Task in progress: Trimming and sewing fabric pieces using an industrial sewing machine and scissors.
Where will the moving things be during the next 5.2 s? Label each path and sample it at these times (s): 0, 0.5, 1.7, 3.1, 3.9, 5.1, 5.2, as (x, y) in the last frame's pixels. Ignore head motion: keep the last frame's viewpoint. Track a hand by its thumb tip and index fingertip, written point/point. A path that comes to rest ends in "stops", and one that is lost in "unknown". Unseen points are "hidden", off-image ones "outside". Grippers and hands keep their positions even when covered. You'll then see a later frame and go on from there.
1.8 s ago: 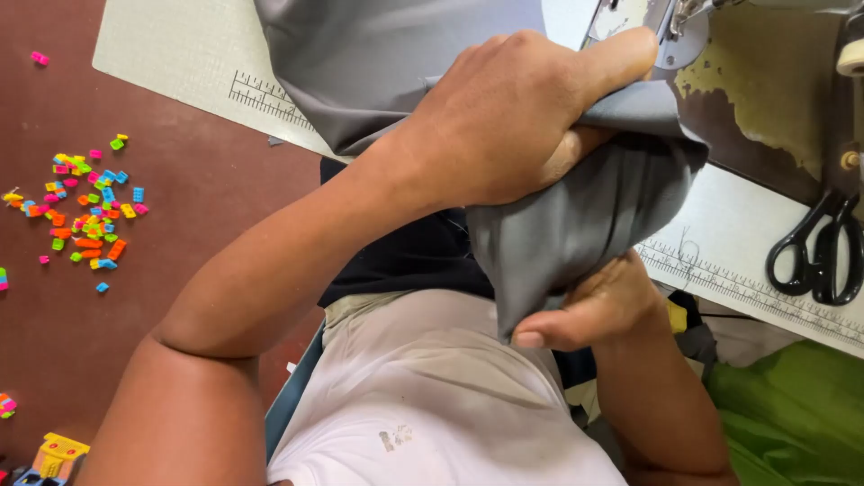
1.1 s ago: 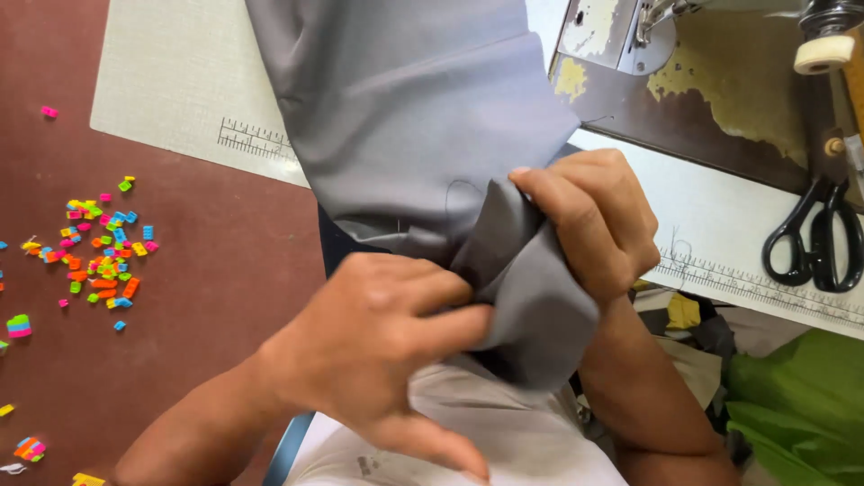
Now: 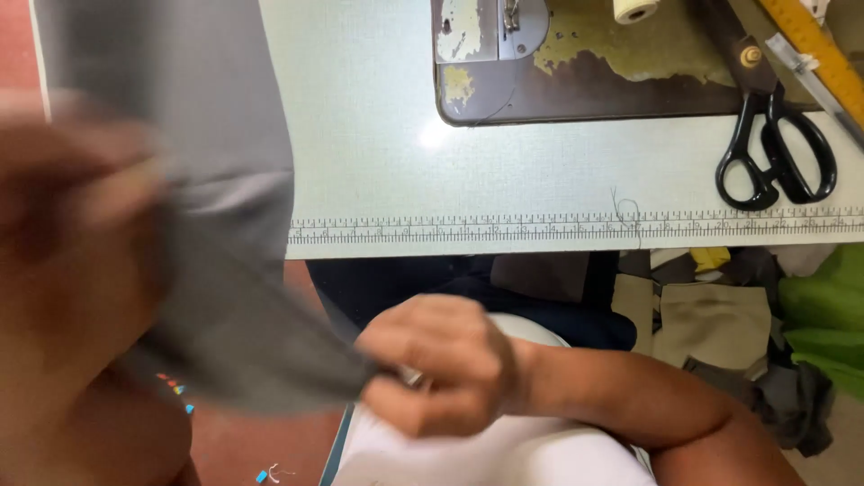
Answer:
grey fabric piece: (216, 203) (290, 146) (274, 114) (308, 122) (299, 92) (314, 91) (310, 89)
left hand: (223, 134)/(206, 114) (490, 123)/(484, 130) (484, 184)/(473, 182) (496, 58)/(484, 52) (497, 116)/(505, 71) (483, 98)/(522, 50) (479, 100)/(520, 50)
right hand: (377, 377)/(387, 376) (501, 235)/(515, 212) (480, 203)/(486, 200) (506, 151)/(510, 109) (516, 130)/(517, 88) outside outside

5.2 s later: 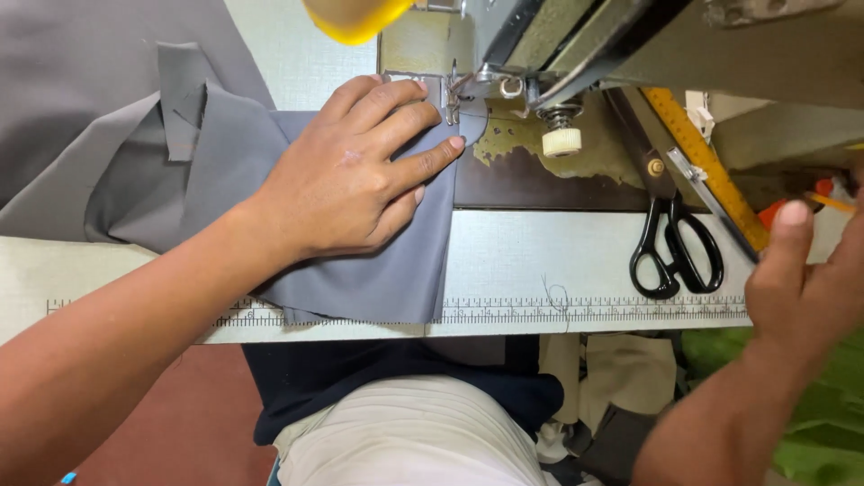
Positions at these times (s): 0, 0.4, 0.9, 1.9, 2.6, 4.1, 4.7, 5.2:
grey fabric piece: (236, 162) (229, 150) (218, 154) (230, 154) (242, 159) (209, 121) (277, 129) (289, 128)
left hand: (418, 183)/(459, 142) (418, 184)/(456, 138) (433, 190)/(463, 141) (397, 181)/(406, 194) (421, 212)/(433, 242) (486, 216)/(439, 177) (412, 196)/(424, 223) (420, 200)/(432, 234)
right hand: (792, 209)/(856, 165) (761, 218)/(794, 175) (745, 198)/(741, 178) (457, 155)/(454, 165) (480, 191)/(464, 202) (470, 169)/(457, 171) (461, 167)/(461, 175) (476, 167)/(471, 180)

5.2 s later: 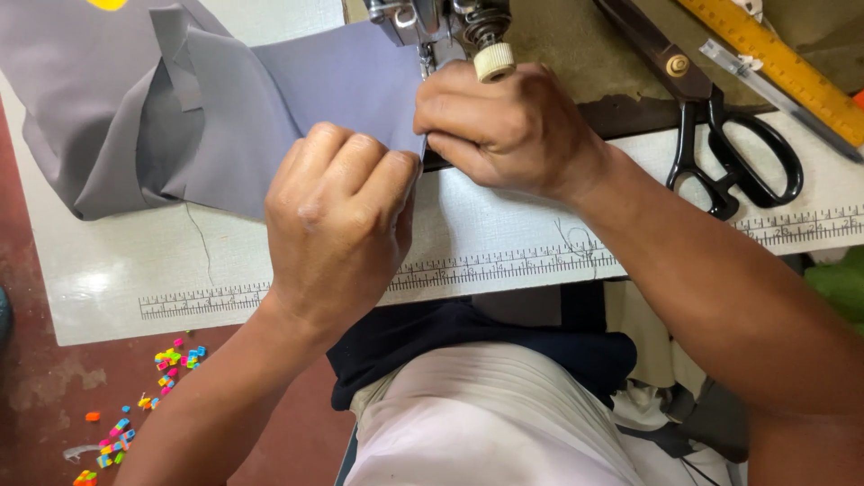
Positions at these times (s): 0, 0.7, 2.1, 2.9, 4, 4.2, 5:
grey fabric piece: (223, 115) (173, 125) (155, 92) (161, 104) (191, 97) (197, 93) (185, 73)
left hand: (371, 159)/(386, 191) (389, 109)/(362, 86) (366, 117)/(366, 164) (368, 128)/(363, 166) (407, 103)/(377, 86) (407, 84)/(380, 55) (404, 89)/(369, 59)
right hand: (434, 115)/(428, 130) (406, 150)/(408, 155) (411, 118)/(402, 112) (401, 134)/(397, 134) (407, 149)/(407, 151) (419, 131)/(412, 132) (430, 141)/(420, 107)

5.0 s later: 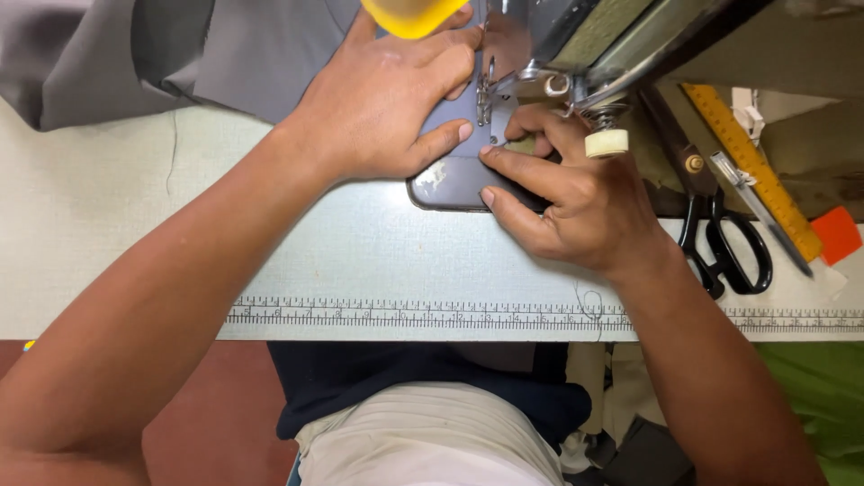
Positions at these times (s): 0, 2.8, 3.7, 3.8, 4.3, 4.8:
grey fabric piece: (250, 54) (287, 297) (239, 320) (237, 317) (215, 327) (189, 332)
black-handled tailor's scissors: (694, 165) (694, 165) (550, 307) (488, 338) (318, 359) (183, 408)
left hand: (470, 128)/(444, 92) (232, 272)/(210, 217) (104, 259)/(103, 291) (93, 262)/(102, 282) (99, 256)/(100, 280) (55, 264)/(68, 296)

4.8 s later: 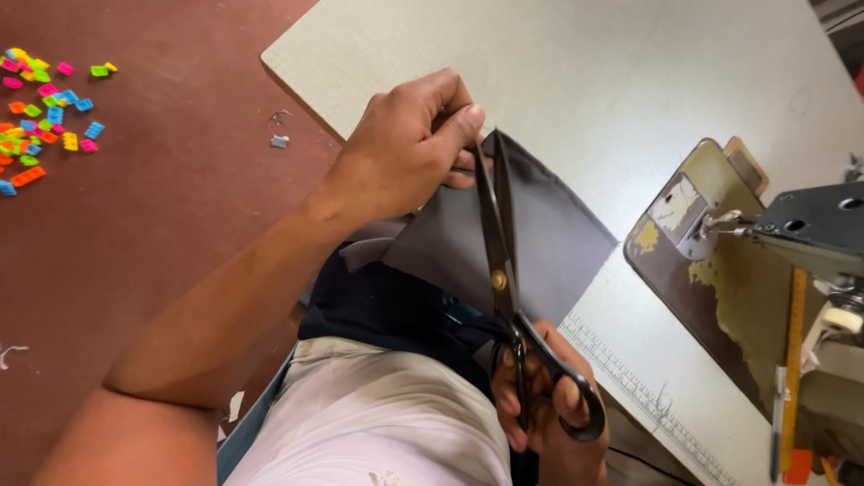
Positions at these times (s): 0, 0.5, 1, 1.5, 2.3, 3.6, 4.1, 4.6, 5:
grey fabric piece: (520, 229) (517, 242) (571, 204) (588, 189) hidden (565, 252) (619, 249) (620, 248) (632, 237)
black-handled tailor's scissors: (499, 281) (584, 331) (773, 364) stops
left hand: (479, 110)/(459, 135) (508, 193)/(537, 148) (621, 200)/(661, 140) (531, 212)/(542, 199) unknown
right hand: (561, 382)/(511, 362) (598, 428)/(586, 379) (727, 440)/(753, 415) outside (612, 407)/(593, 387) (539, 390)/(527, 370) (604, 403)/(615, 417) (611, 413)/(614, 422) (655, 331)/(694, 264)

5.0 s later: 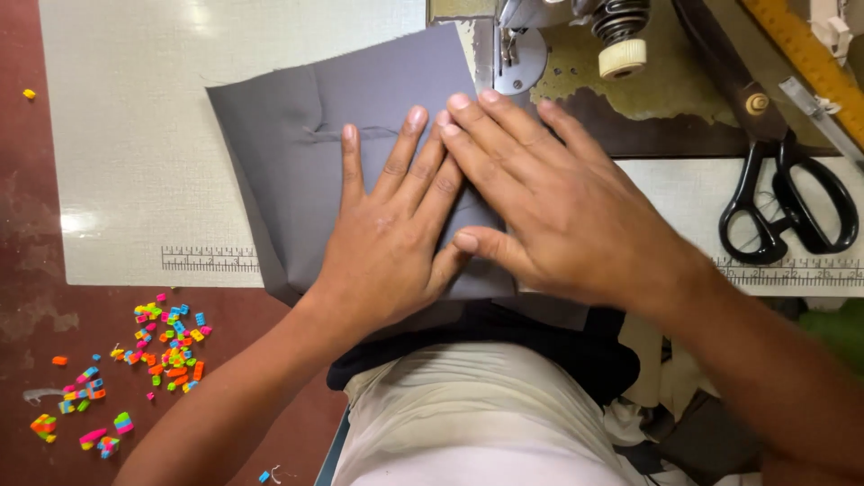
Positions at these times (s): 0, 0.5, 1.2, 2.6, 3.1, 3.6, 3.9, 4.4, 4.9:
grey fabric piece: (358, 169) (375, 162) (382, 181) (396, 178) (405, 179) (409, 181) (390, 160) (386, 141) (385, 141)
left hand: (482, 228)/(461, 136) (418, 224)/(369, 101) (433, 225)/(402, 115) (446, 49)/(437, 52) unknown
right hand: (458, 234)/(454, 127) (431, 288)/(411, 185) (492, 213)/(496, 118) (489, 321)/(500, 278) (514, 319)/(522, 287) (532, 307)/(533, 282) (527, 315)/(530, 277) (499, 215)/(503, 141) (507, 193)/(528, 68)

